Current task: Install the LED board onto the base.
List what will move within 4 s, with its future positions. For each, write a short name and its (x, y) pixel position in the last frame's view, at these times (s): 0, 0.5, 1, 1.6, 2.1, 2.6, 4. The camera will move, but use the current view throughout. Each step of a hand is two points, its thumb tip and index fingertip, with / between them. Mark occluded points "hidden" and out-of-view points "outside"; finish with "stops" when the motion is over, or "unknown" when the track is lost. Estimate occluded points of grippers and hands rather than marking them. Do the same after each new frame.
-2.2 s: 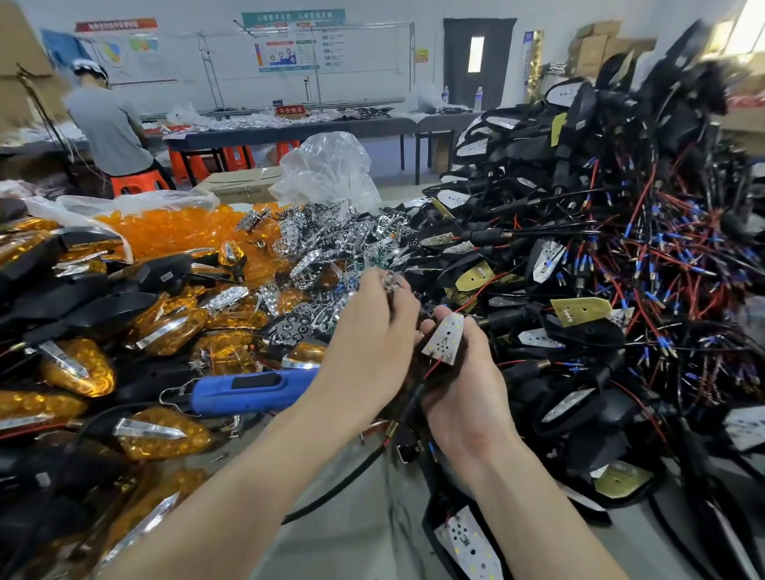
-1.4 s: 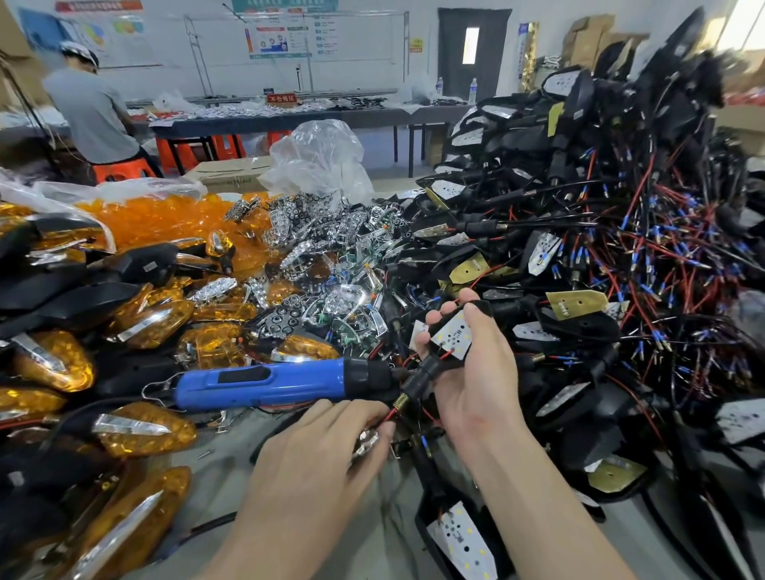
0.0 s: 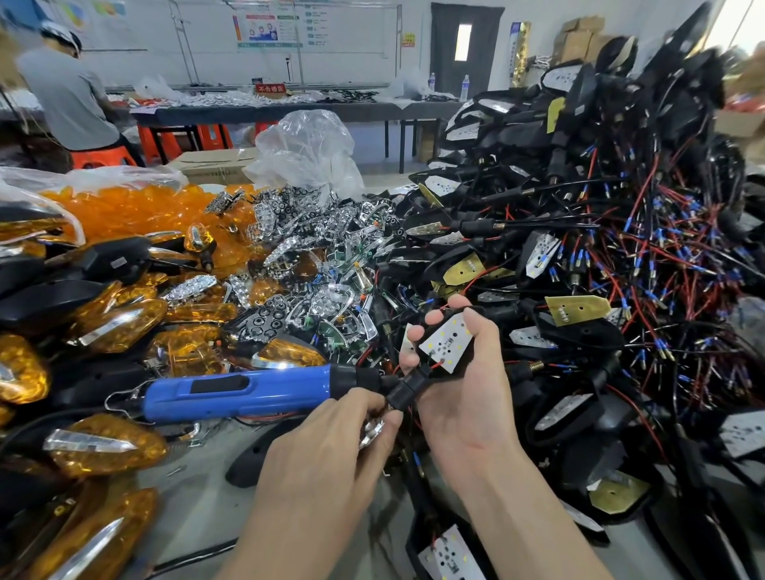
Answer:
black lamp base with LED board and cable: (446, 346) (449, 348) (450, 348) (442, 346) (443, 341) (442, 349) (439, 360)
chrome LED reflector insert: (372, 432) (355, 419) (298, 347) (382, 343) (420, 334) (427, 337) (431, 345)
left hand: (402, 418)/(388, 420) (385, 403)/(384, 406) (335, 352)/(317, 313) (420, 386)/(401, 342) (450, 375)/(426, 336) (440, 373)/(425, 329) (412, 367)/(414, 359)

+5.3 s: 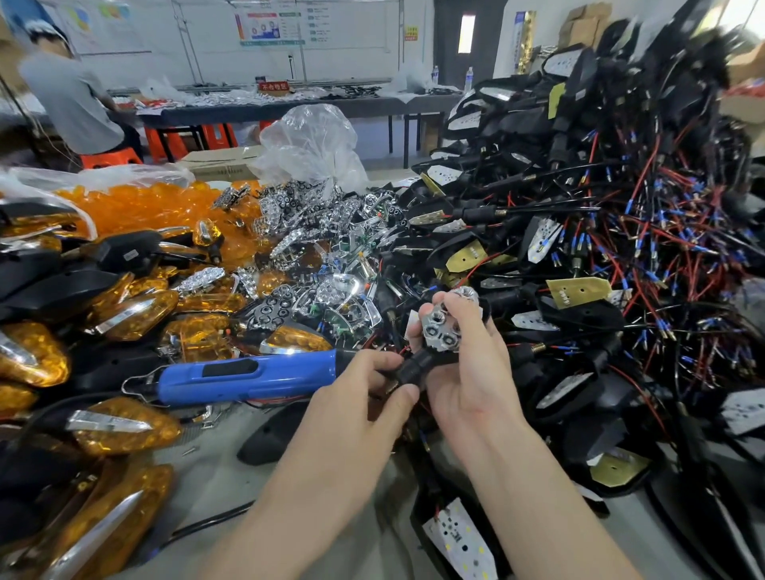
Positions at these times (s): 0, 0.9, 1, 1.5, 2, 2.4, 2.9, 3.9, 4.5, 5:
black lamp base with LED board and cable: (445, 341) (445, 336) (438, 335) (434, 320) (434, 318) (433, 321) (428, 327) (415, 333) (467, 323) (468, 324)
chrome LED reflector insert: (447, 321) (451, 320) (449, 318) (442, 304) (451, 302) (456, 307) (446, 312) (410, 329) (476, 315) (474, 315)
left hand: (419, 385)/(413, 365) (424, 373)/(417, 350) (409, 367)/(407, 337) (395, 362)/(388, 336) (391, 360)/(388, 334) (395, 362)/(392, 335) (395, 363)/(388, 338) (412, 367)/(406, 319) (416, 403)/(419, 407) (405, 398)/(415, 400)
right hand: (431, 295)/(436, 292) (426, 303)/(450, 288) (422, 300)/(439, 289) (452, 290)/(473, 257) (445, 291)/(458, 260) (447, 288)/(458, 270) (417, 294)/(448, 265) (388, 336)/(381, 286) (459, 303)/(484, 270) (457, 305)/(477, 271)

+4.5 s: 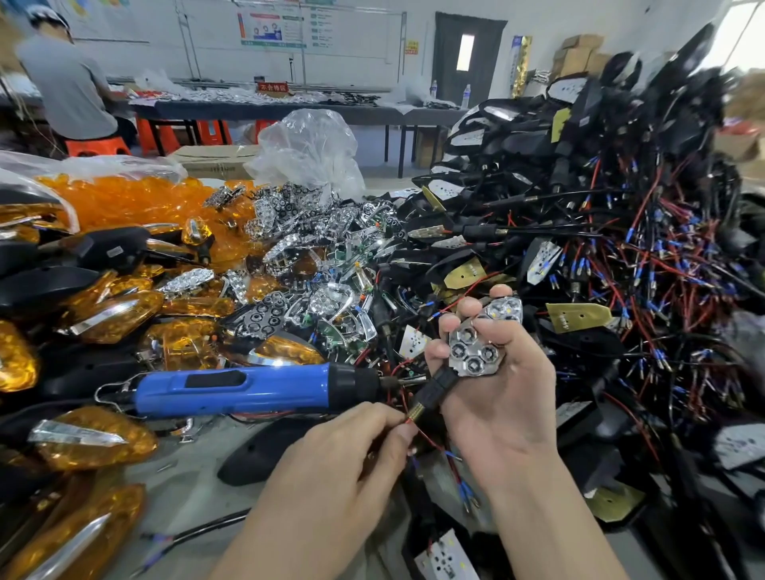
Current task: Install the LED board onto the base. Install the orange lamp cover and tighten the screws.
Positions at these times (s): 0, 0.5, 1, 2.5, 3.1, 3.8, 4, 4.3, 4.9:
black lamp base with LED board and cable: (472, 347) (473, 348) (457, 349) (381, 371) (410, 357) outside outside (461, 288) (429, 333)
chrome LED reflector insert: (480, 338) (479, 339) (462, 338) (376, 369) (418, 344) outside (503, 1) (470, 271) (435, 322)
left hand: (416, 428)/(417, 431) (406, 423)/(414, 424) (400, 407)/(421, 396) (397, 387)/(412, 360) (376, 367)/(405, 369) (230, 263)/(278, 266) (236, 430)/(324, 348) (349, 382)/(369, 357) (386, 349)/(385, 366)
right hand: (465, 325)/(491, 293) (462, 327)/(484, 292) (447, 325)/(457, 286) (390, 328)/(362, 353) (440, 286)/(414, 306) outside outside (513, 221)/(479, 225) (430, 299)/(409, 298)

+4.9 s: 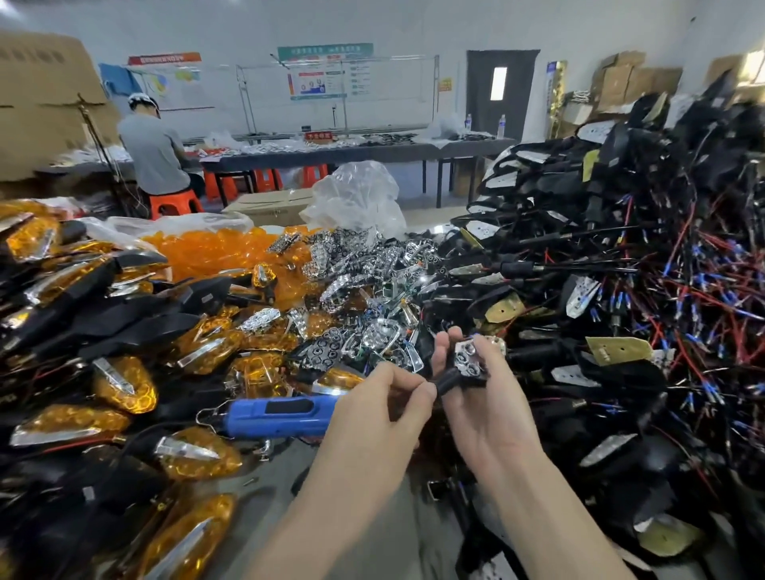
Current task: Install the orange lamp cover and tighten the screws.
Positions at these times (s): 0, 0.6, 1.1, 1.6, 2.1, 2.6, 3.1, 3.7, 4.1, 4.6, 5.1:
black lamp base with LED board and cable: (469, 367) (438, 325) (433, 330) (437, 352) (436, 365) (450, 354) (438, 350) (431, 351) (427, 344) (430, 343) (426, 363)
chrome LED reflector insert: (475, 356) (442, 314) (436, 321) (436, 342) (435, 357) (448, 345) (433, 349) (422, 351) (415, 345) hidden hidden
orange lamp cover: (258, 374) (258, 374) (261, 381) (369, 342) (377, 365) (380, 381) (380, 383) (384, 377) (400, 357) (409, 345) (421, 347)
left hand: (431, 382)/(431, 396) (267, 347)/(267, 330) (261, 378)/(269, 365) (340, 342)/(347, 333) (401, 392)/(386, 335) (413, 394)/(396, 358) (417, 402)/(395, 365) (420, 394)/(392, 362) (425, 385)/(407, 347) (424, 393)/(415, 352) (414, 369)/(420, 349)
right hand: (469, 336)/(450, 335) (437, 291)/(430, 281) (428, 300)/(422, 292) (412, 320)/(414, 321) (401, 346)/(406, 334) (445, 332)/(439, 315) (424, 349)/(422, 316) (416, 354)/(405, 321) (410, 349)/(396, 323) (397, 351)/(395, 323) (413, 327)/(402, 316)

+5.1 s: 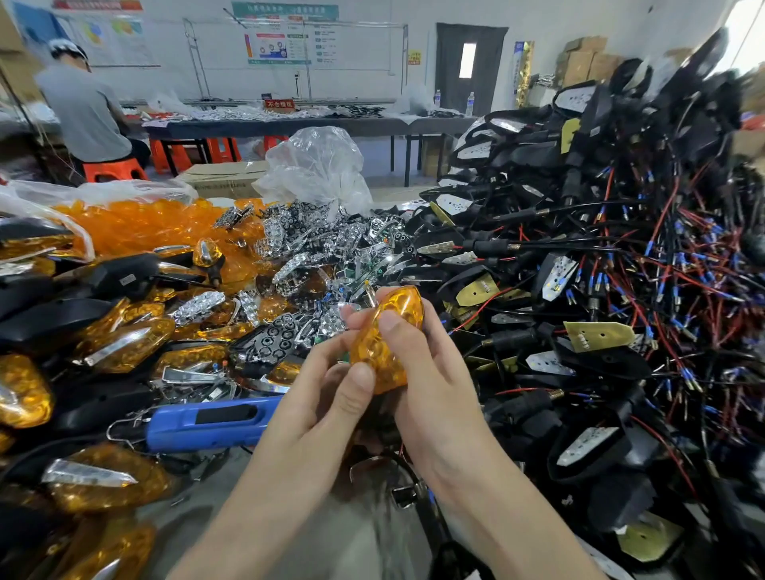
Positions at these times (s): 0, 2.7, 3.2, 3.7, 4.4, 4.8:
black lamp base with LED board and cable: (392, 359) (377, 382) (372, 383) (367, 377) (403, 363) (399, 372)
orange lamp cover: (386, 338) (362, 361) (361, 359) (339, 360) (332, 359) (345, 361)
right hand: (376, 315)/(363, 300) (387, 315)/(346, 325) (385, 315)/(349, 319) (372, 323)/(348, 309) (416, 305)/(384, 288) (394, 312)/(366, 304)

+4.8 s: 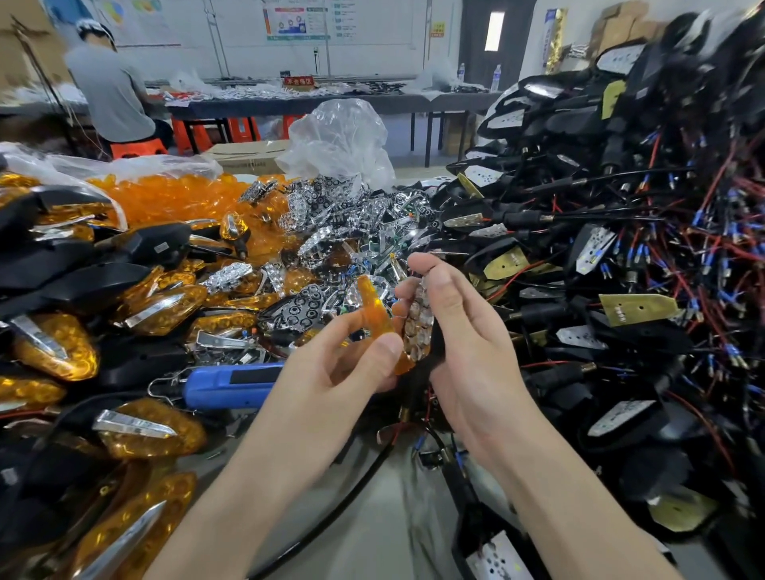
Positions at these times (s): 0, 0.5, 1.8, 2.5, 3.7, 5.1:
black lamp base with LED board and cable: (433, 335) (413, 343) (406, 352) (374, 303) (418, 339) (460, 329)
orange lamp cover: (378, 323) (392, 323) (408, 334) (379, 322) (400, 333) (463, 306)
left hand: (400, 341)/(409, 313) (407, 347)/(409, 329) (395, 334)/(421, 329) (380, 345)/(376, 282) (427, 365)/(410, 318) (388, 362)/(395, 313)
right hand: (428, 274)/(400, 267) (408, 286)/(380, 276) (425, 270)/(385, 268) (397, 303)/(366, 288) (457, 265)/(401, 301) (457, 260)/(468, 271)

